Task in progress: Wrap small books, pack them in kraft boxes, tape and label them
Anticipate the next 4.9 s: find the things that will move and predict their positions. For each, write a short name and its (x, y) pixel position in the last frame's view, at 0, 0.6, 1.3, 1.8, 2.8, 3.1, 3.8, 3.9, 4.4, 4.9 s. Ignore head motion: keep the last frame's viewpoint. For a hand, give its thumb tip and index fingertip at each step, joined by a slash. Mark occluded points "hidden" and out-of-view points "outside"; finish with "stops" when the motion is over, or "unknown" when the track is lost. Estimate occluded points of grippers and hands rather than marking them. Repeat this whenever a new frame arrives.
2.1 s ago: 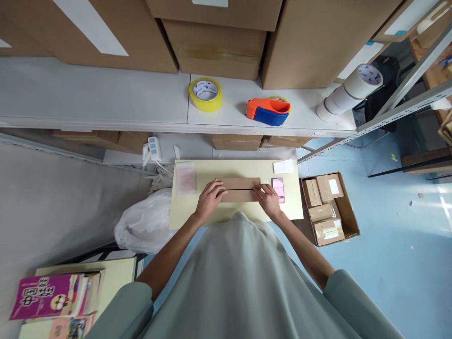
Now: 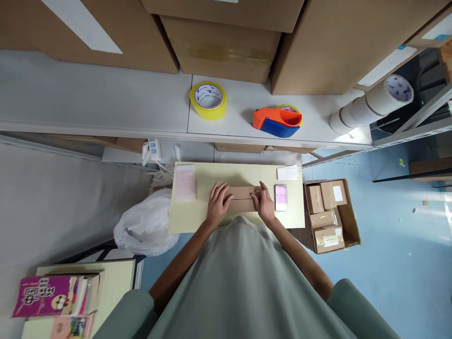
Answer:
orange and blue tape dispenser: (278, 121) (278, 121) (278, 121) (278, 121) (278, 121) (278, 121) (278, 121) (278, 121) (276, 123) (256, 165)
left hand: (231, 196)/(231, 186) (231, 194)/(230, 186) (234, 196)/(229, 187) (232, 195)/(229, 186) (227, 194)/(230, 187) (221, 189)/(225, 183) (195, 152)/(199, 153) (191, 149)/(198, 150) (194, 151)/(205, 151) (210, 187)/(208, 170)
right hand: (253, 194)/(254, 192) (253, 194)/(255, 191) (253, 195)/(256, 190) (248, 195)/(255, 190) (257, 195)/(256, 191) (259, 194)/(256, 191) (235, 147)/(235, 131) (229, 143)/(230, 128) (265, 130)/(281, 116) (251, 182)/(262, 166)

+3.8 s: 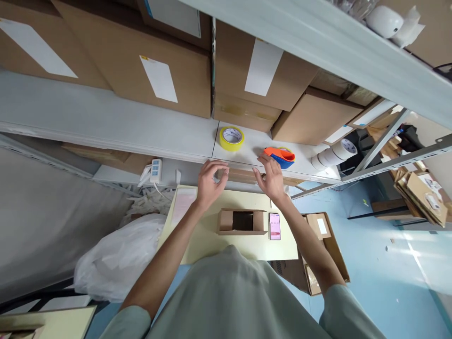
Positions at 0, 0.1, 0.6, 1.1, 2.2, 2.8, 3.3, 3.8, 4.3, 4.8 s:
orange and blue tape dispenser: (280, 157) (280, 157) (278, 158) (265, 186) (242, 216) (236, 229) (246, 220) (239, 217) (238, 221) (240, 226)
left hand: (227, 170)/(229, 171) (226, 167)/(230, 169) (226, 170)/(233, 170) (237, 196)/(237, 183) (217, 228)/(217, 219) (211, 225)/(215, 227) (210, 219)/(214, 223) (222, 217)/(223, 221) (234, 237)/(218, 211) (238, 234)/(231, 208)
right hand: (255, 169)/(254, 159) (252, 166)/(251, 157) (271, 162)/(280, 154) (262, 199)/(269, 188) (241, 225)/(241, 218) (234, 240)/(240, 224) (241, 223)/(259, 225) (233, 220)/(253, 221) (233, 225)/(253, 226) (234, 228)/(254, 230)

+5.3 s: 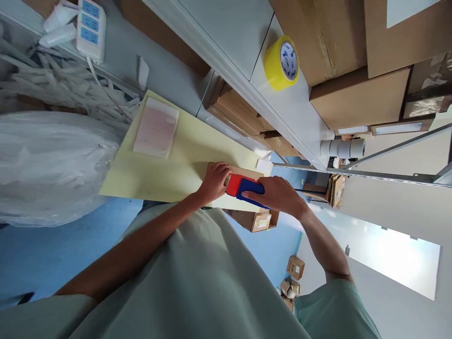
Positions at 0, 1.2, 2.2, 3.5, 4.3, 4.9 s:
small kraft box: (233, 176) (243, 181) (245, 181) (244, 181) (246, 186) (246, 186)
orange and blue tape dispenser: (246, 189) (253, 185) (284, 189) (264, 186) (272, 178) (295, 118)
left hand: (229, 182)/(235, 176) (230, 184)/(234, 170) (234, 195)/(239, 171) (233, 192)/(239, 171) (244, 189)/(258, 165) (287, 164)/(303, 131)
right hand: (241, 193)/(260, 197) (251, 188)/(255, 183) (283, 192)/(288, 196) (265, 187)/(263, 186) (273, 179)/(275, 182) (297, 122)/(305, 119)

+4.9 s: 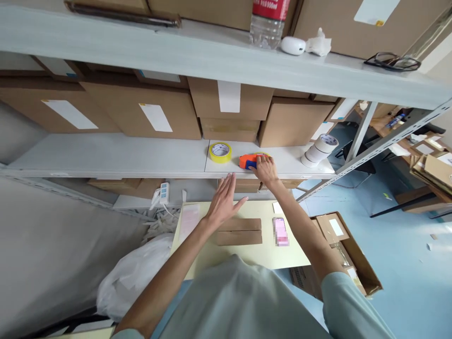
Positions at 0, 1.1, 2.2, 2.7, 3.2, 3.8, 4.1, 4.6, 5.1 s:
small kraft box: (237, 232) (241, 228) (243, 227) (245, 222) (244, 231) (244, 227) (244, 229) stops
left hand: (247, 198)/(236, 173) (226, 228)/(222, 241) (222, 244)/(225, 241) (223, 219)/(222, 217) (229, 232)/(223, 232) (223, 228)/(222, 230) (221, 228)/(218, 230) (219, 228)/(213, 219) (240, 244)/(247, 237)
right hand: (250, 164)/(257, 158) (257, 225)/(260, 224) (263, 240)/(263, 243) (266, 218)/(265, 220) (262, 230)/(263, 235) (263, 227)/(265, 235) (267, 226)/(270, 234) (267, 224)/(270, 220) (237, 220)/(242, 219)

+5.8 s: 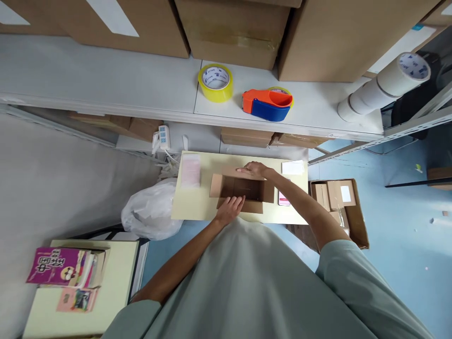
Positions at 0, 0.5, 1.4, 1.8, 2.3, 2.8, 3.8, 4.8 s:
small pink book in white wrap: (190, 172) (190, 172) (192, 170) (191, 166) (232, 167) (248, 191) (241, 188) (241, 188)
left hand: (237, 205)/(246, 198) (238, 208)/(237, 192) (195, 175)/(187, 174) (191, 174)/(185, 166) (215, 175)/(220, 170) (234, 191)/(242, 190) (230, 201)/(221, 186) (236, 196)/(230, 180)
right hand: (236, 170)/(244, 175) (237, 176)/(245, 169) (248, 212)/(256, 206) (260, 203)/(264, 198) (261, 200)/(267, 188) (260, 200)/(267, 183) (258, 198)/(265, 187) (256, 198)/(258, 193)

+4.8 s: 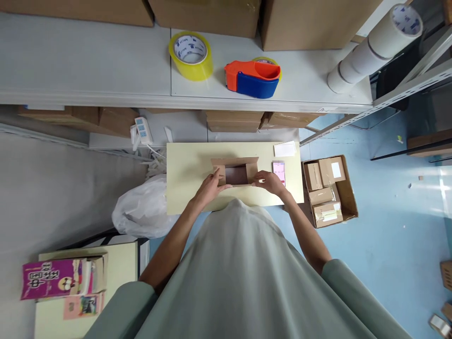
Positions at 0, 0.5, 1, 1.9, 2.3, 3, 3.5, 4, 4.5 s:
orange and blue tape dispenser: (253, 78) (253, 78) (253, 78) (253, 78) (253, 78) (253, 78) (253, 78) (249, 77) (241, 135)
left hand: (231, 184)/(223, 168) (230, 180)/(216, 160) (226, 182)/(226, 175) (222, 187)/(230, 180) (222, 191)/(228, 179) (218, 192)/(226, 179) (224, 163)/(231, 159) (208, 115)/(220, 101) (194, 156)/(196, 143)
right hand: (252, 183)/(253, 178) (253, 178)/(256, 160) (252, 178)/(249, 174) (249, 183)/(241, 179) (253, 185)/(244, 178) (255, 186)/(247, 179) (254, 158)/(250, 149) (243, 86)/(256, 71) (236, 147)/(246, 133)

